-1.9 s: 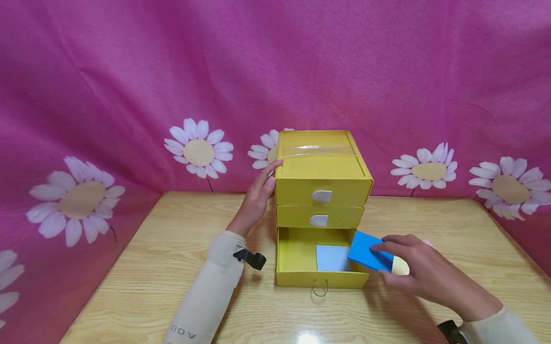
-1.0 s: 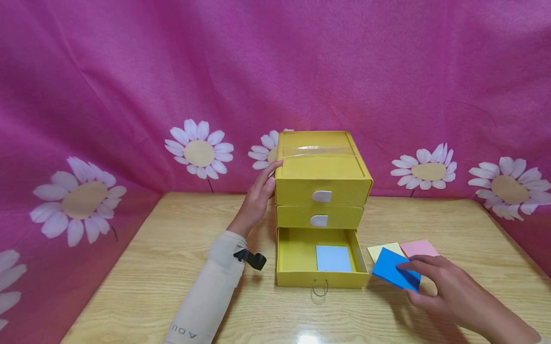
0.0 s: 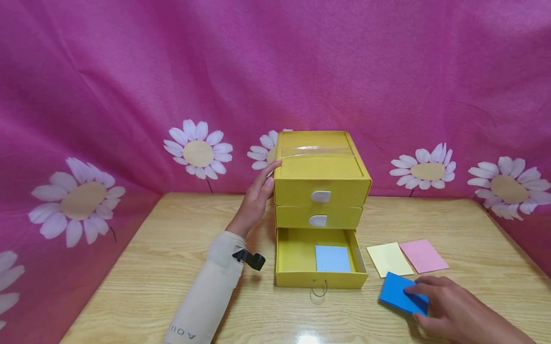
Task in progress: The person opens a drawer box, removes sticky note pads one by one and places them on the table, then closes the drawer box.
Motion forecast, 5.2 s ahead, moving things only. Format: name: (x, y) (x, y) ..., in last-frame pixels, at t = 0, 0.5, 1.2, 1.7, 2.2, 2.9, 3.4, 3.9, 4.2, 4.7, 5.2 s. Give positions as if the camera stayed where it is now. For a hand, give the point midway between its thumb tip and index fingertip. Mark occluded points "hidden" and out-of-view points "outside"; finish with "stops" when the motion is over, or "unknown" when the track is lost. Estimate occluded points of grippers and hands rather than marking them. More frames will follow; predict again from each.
right hand: (405, 304) (405, 308) (405, 303) (406, 301) (405, 300) (404, 301) (405, 301) (403, 288) (393, 277) (368, 265) (350, 261)

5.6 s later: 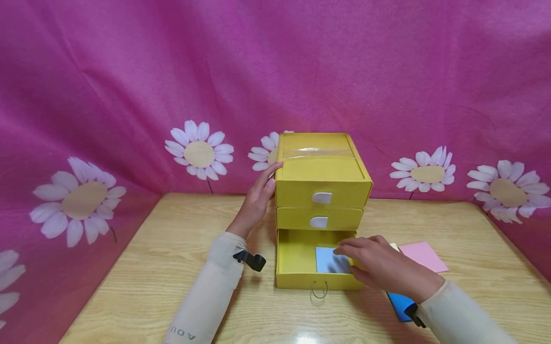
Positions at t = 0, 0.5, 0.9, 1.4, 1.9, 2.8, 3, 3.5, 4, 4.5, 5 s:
right hand: (343, 260) (337, 257) (335, 259) (334, 259) (335, 257) (334, 256) (334, 255) (331, 258) (327, 259) stops

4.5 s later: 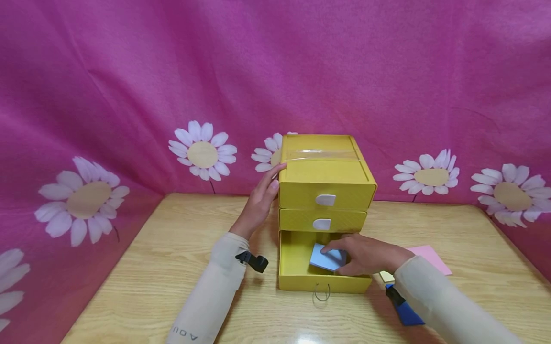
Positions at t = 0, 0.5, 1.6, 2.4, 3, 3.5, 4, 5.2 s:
light blue sticky note pad: (329, 258) (330, 254) (338, 253) (357, 258) (382, 263) (401, 269) (420, 277) (449, 292)
right hand: (330, 260) (330, 257) (340, 258) (358, 263) (380, 267) (398, 273) (417, 282) (442, 294)

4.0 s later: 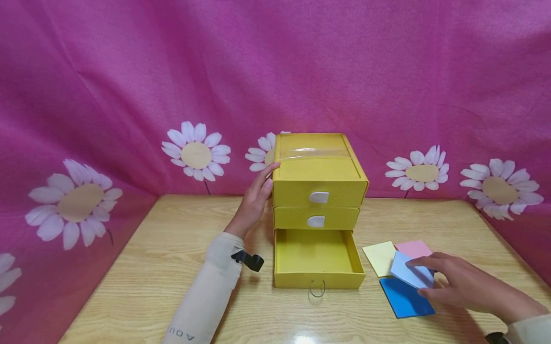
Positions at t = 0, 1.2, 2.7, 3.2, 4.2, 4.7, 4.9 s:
light blue sticky note pad: (412, 271) (441, 286) (444, 290) stops
right hand: (409, 276) (433, 287) (434, 290) (433, 294) (435, 288) (429, 275) (423, 270)

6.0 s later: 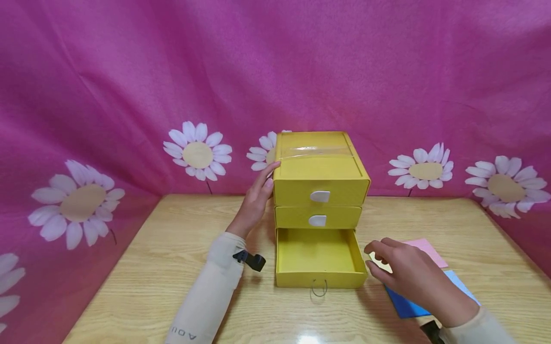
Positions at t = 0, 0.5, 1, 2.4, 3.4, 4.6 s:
right hand: (366, 257) (348, 265) (331, 276) (320, 291) (321, 291) (318, 275)

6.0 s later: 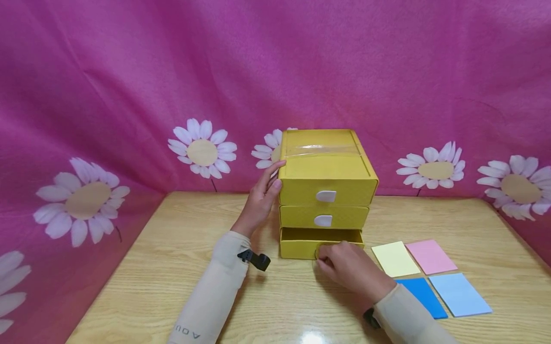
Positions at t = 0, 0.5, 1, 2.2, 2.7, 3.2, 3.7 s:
right hand: (324, 259) (322, 254) (322, 248) stops

